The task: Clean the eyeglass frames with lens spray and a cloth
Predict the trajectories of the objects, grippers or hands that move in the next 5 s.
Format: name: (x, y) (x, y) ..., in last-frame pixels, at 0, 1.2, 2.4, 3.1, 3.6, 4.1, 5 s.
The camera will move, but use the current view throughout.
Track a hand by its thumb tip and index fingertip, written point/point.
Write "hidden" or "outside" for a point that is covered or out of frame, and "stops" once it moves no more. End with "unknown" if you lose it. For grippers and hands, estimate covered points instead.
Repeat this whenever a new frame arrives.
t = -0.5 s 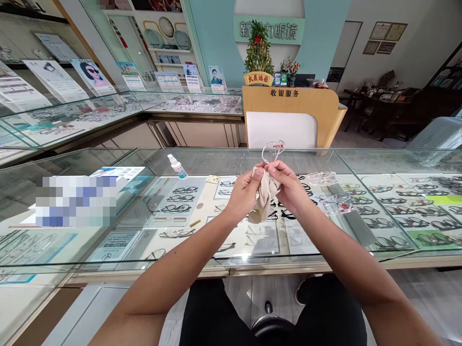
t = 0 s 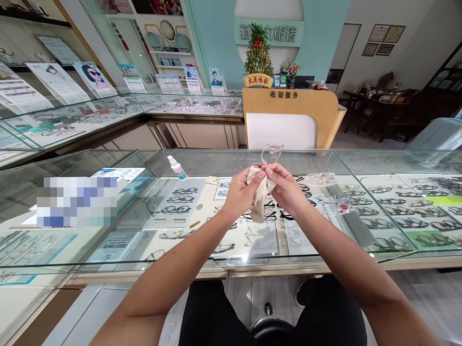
clear eyeglass frames: (269, 161) (262, 173) (265, 175) (264, 177) (261, 176) (264, 168) (264, 167)
beige cleaning cloth: (259, 191) (259, 190) (259, 190) (255, 191) (249, 185) (203, 160) (211, 178)
left hand: (268, 171)/(266, 175) (267, 181)/(259, 165) (260, 173)/(243, 159) (262, 177)/(241, 160) (235, 154)/(228, 152) (189, 143)/(187, 141) (220, 168)/(212, 163)
right hand: (266, 169)/(267, 173) (263, 182)/(262, 185) (262, 180)/(265, 184) (261, 181)/(265, 184) (262, 176)/(264, 182) (273, 167)/(274, 174) (272, 166)/(274, 174)

